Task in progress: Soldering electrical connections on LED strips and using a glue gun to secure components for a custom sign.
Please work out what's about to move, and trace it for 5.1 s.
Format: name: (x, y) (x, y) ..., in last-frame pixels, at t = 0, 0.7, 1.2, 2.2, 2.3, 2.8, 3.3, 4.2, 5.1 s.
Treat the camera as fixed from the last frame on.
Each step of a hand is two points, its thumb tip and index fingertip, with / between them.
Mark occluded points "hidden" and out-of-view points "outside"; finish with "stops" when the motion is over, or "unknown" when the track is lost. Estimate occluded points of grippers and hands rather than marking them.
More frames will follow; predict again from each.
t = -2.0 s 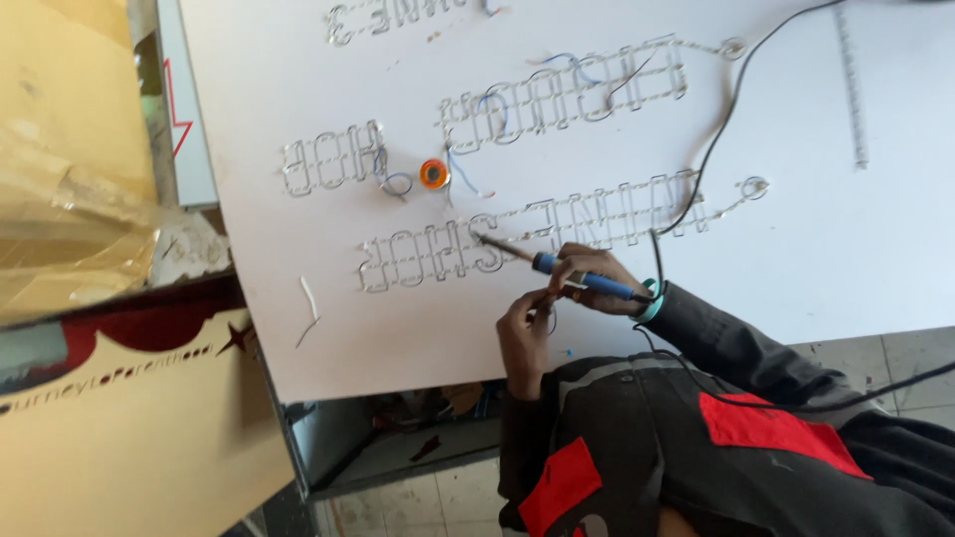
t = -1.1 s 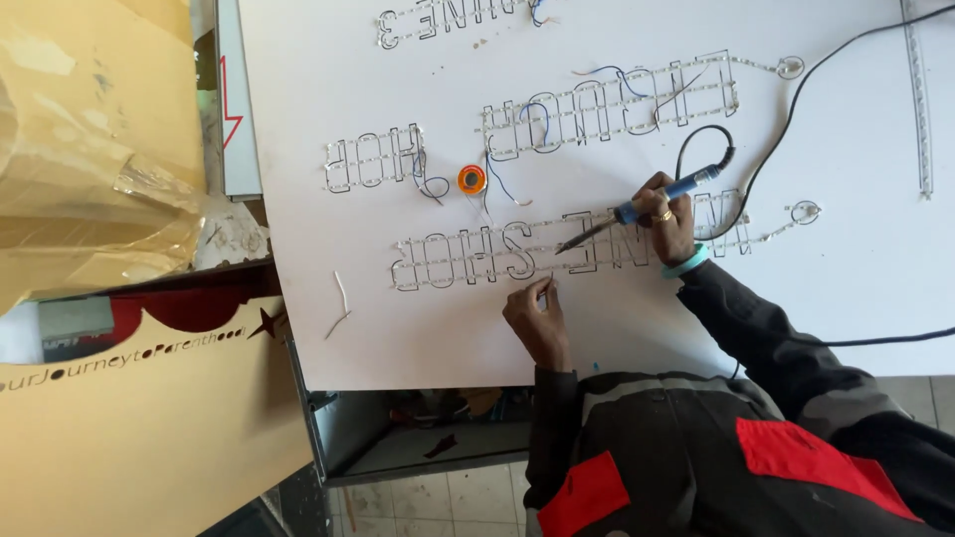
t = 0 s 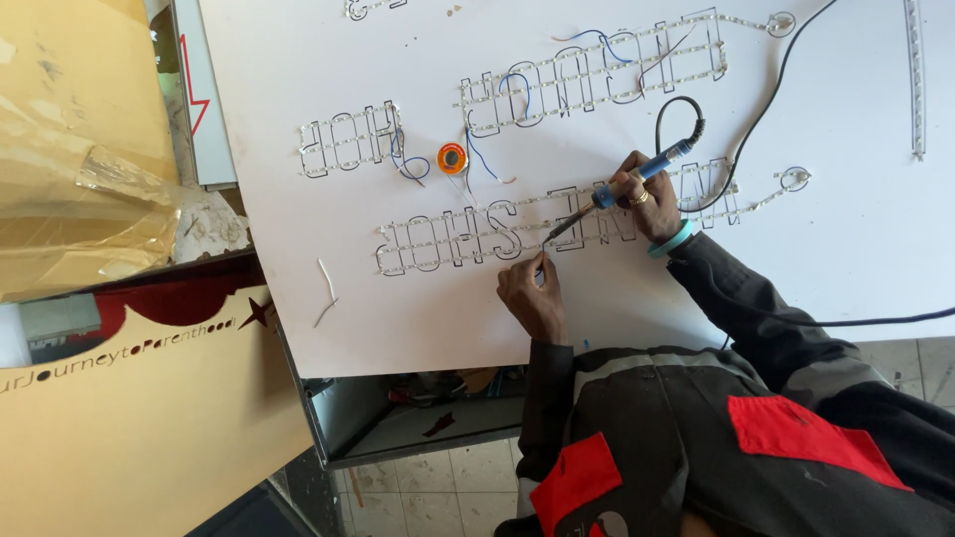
blue-handled soldering iron: (615, 191) (613, 192) (614, 193) (626, 188) (626, 190) (635, 212) stops
short blue and white wire: (539, 272) (540, 270) (539, 269) (511, 260) (513, 257) (513, 242) stops
left hand: (544, 257)/(543, 253) (545, 256)/(544, 254) (543, 257)/(543, 257) (523, 268)/(524, 260) (531, 263)/(533, 258) (542, 257)/(539, 257) stops
right hand: (614, 170)/(607, 182) (615, 169)/(607, 181) (614, 170)/(606, 182) (637, 162)/(622, 176) (639, 165)/(625, 179) (653, 189)/(639, 197) (644, 198)/(632, 203) (637, 198)/(627, 204) (647, 190)/(631, 199)

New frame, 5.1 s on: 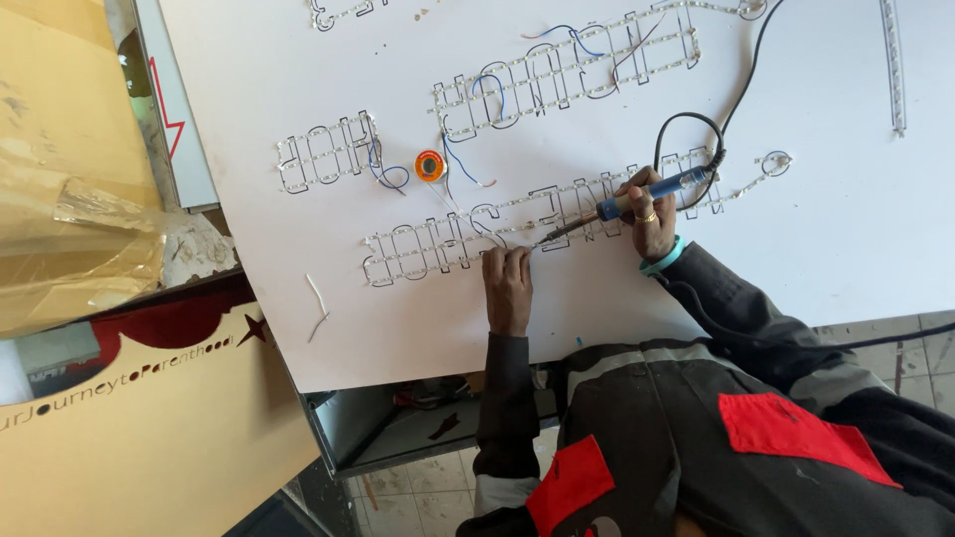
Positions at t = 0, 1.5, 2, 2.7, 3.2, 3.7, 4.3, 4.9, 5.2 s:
blue-handled soldering iron: (618, 206) (618, 205) (645, 204) (792, 174) (788, 187) (611, 253) (560, 252) (571, 231) (557, 212)
short dark wire with reddish tip: (634, 49) (634, 49) (634, 49) (595, 118) (595, 116) (586, 268) (566, 265) (550, 262) (537, 247)
left hand: (527, 252)/(527, 255) (527, 254)/(527, 254) (529, 256)/(523, 270) (598, 117)/(594, 124) (593, 117)/(588, 123) (577, 268)/(581, 262) (536, 275)/(522, 255) (550, 269)/(540, 261) (540, 251)/(535, 244)
right hand: (631, 183)/(616, 192) (628, 181)/(613, 190) (673, 181)/(646, 183) (792, 202)/(786, 170) (762, 222)/(763, 203) (597, 291)/(601, 276) (567, 282)/(576, 270) (565, 241)/(567, 239) (552, 234)/(551, 221)

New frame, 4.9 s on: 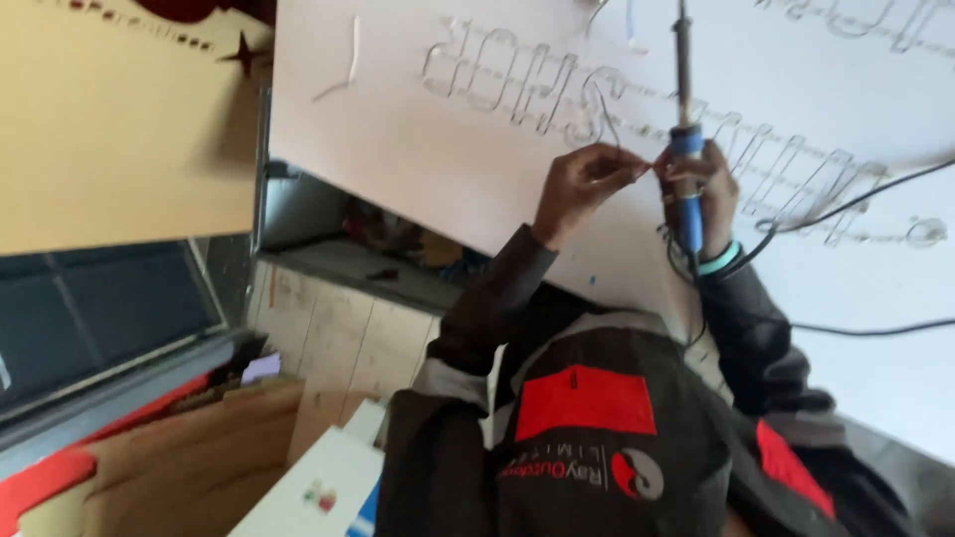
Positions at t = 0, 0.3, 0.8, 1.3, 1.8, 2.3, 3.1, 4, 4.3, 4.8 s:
blue-handled soldering iron: (686, 149) (695, 117) (701, 97) (685, 98) (658, 135) (626, 171) (606, 199) (813, 109) (795, 85) (752, 100)
short dark wire with reddish tip: (639, 169) (643, 142) (659, 115) (652, 111) (629, 149) (601, 186) hidden (597, 177) (595, 186) (600, 191)
left hand: (643, 173)/(638, 158) (644, 147)/(649, 135) (655, 99)/(664, 108) (656, 122)/(662, 115) (630, 159)/(626, 148) (595, 188)/(603, 192) (578, 213)/(582, 213) (611, 152)/(621, 142) (612, 156)/(611, 156) (610, 154)/(602, 160)
right hand: (670, 157)/(676, 155) (669, 139)/(682, 122) (680, 137)/(680, 118) (664, 131)/(671, 100) (642, 178)/(650, 154) (615, 206)/(613, 190) (597, 226)/(589, 217) (857, 119)/(823, 99) (844, 62)/(799, 72) (791, 73)/(750, 86)

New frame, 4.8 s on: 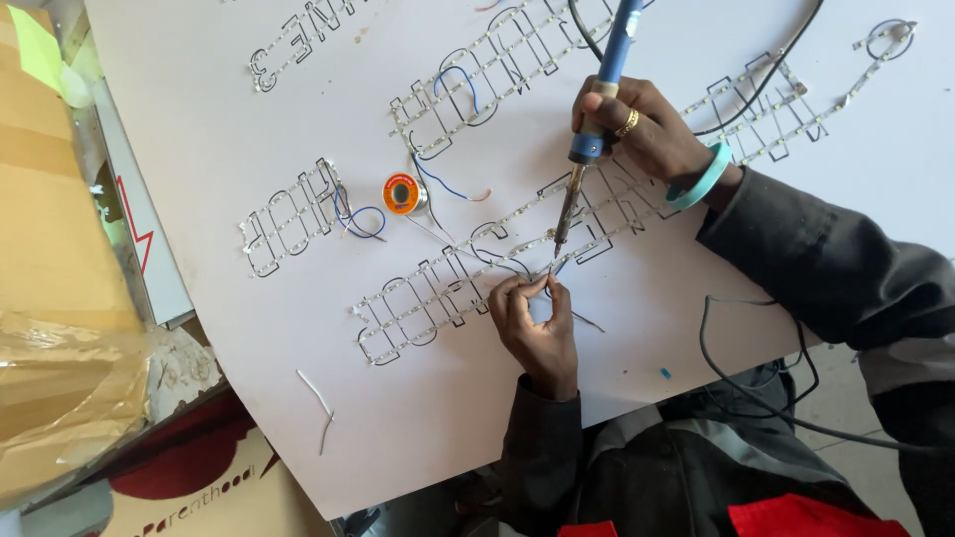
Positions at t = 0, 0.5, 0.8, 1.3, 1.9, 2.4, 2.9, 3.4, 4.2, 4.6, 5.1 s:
short dark wire with reddish tip: (571, 312) (570, 311) (573, 311) (572, 310) (572, 307) (571, 309) (571, 310) (572, 310) (574, 311) (527, 294) (540, 279)
left hand: (547, 277)/(544, 289) (547, 275)/(545, 283) (550, 277)/(553, 281) (550, 277)/(553, 277) (549, 274)/(553, 273) (547, 275)/(552, 276) (547, 276)/(550, 276) (547, 277)/(550, 277) (552, 276)/(554, 275) (512, 299)/(510, 295) (537, 262)/(540, 253)
right hand: (588, 99)/(578, 133) (580, 109)/(571, 136) (576, 105)/(571, 144) (572, 104)/(571, 151) (571, 103)/(571, 151) (574, 98)/(572, 146) (573, 107)/(566, 148) (572, 103)/(567, 145) (575, 106)/(566, 145) (604, 71)/(588, 113) (606, 70)/(592, 120)

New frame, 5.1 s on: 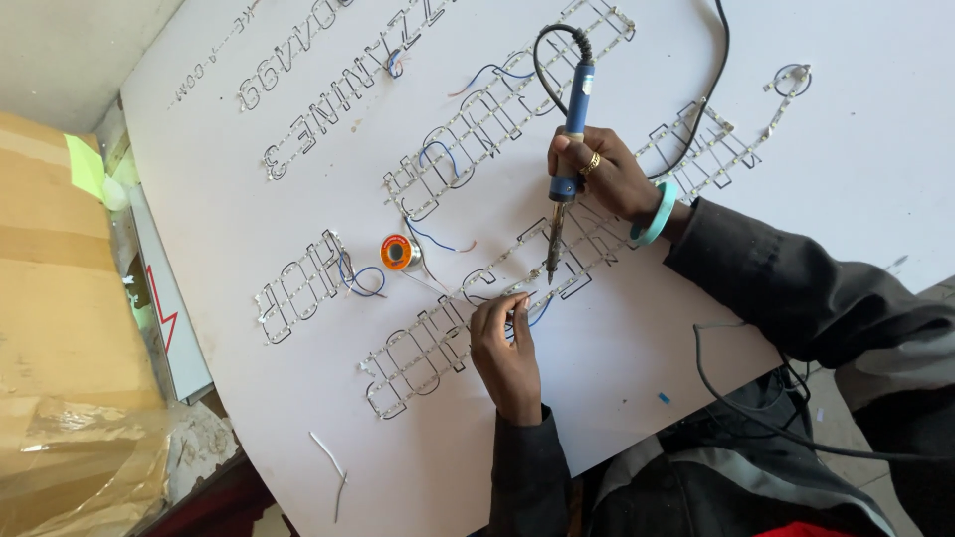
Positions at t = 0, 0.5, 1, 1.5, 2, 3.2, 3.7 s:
right hand: (556, 133)/(554, 174) (552, 142)/(553, 185) (549, 155)/(551, 194) (552, 150)/(549, 189) (556, 142)/(551, 181) stops

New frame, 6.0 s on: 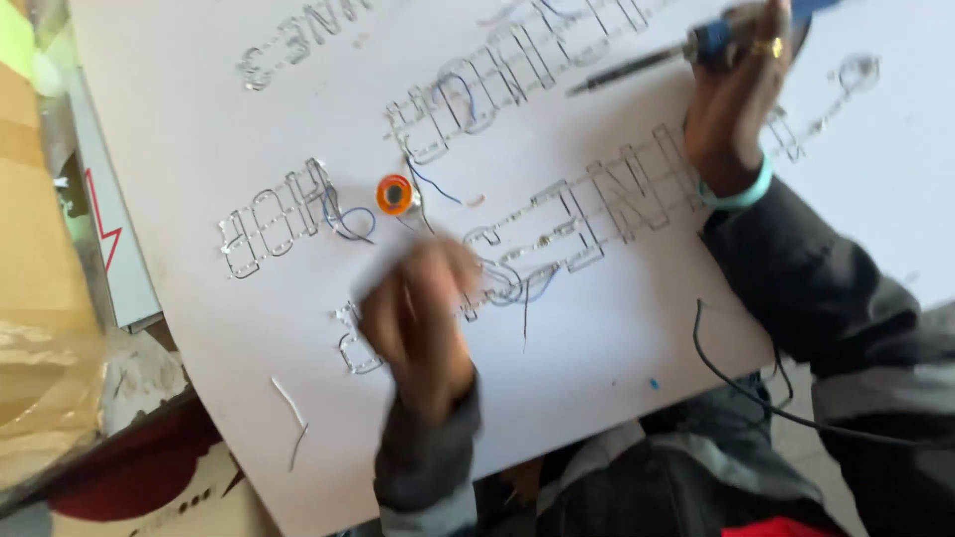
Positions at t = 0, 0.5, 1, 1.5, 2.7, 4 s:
blue-handled soldering iron: (716, 40) (713, 32) (716, 38) (702, 49) (618, 130) (601, 145)
short curved blue wire: (461, 85) (462, 84) (480, 94) (467, 196) (448, 267) (485, 272)
left hand: (436, 280)/(455, 310) (462, 124)/(481, 108) (468, 95)/(480, 98) (455, 194)/(468, 168) (452, 276)/(450, 267) (484, 279)/(484, 270)
right hand: (782, 17)/(748, 21) (778, 9)/(737, 19) (786, 8)/(727, 24) (761, 17)/(710, 32) (639, 74)/(596, 109) (620, 95)/(582, 124)

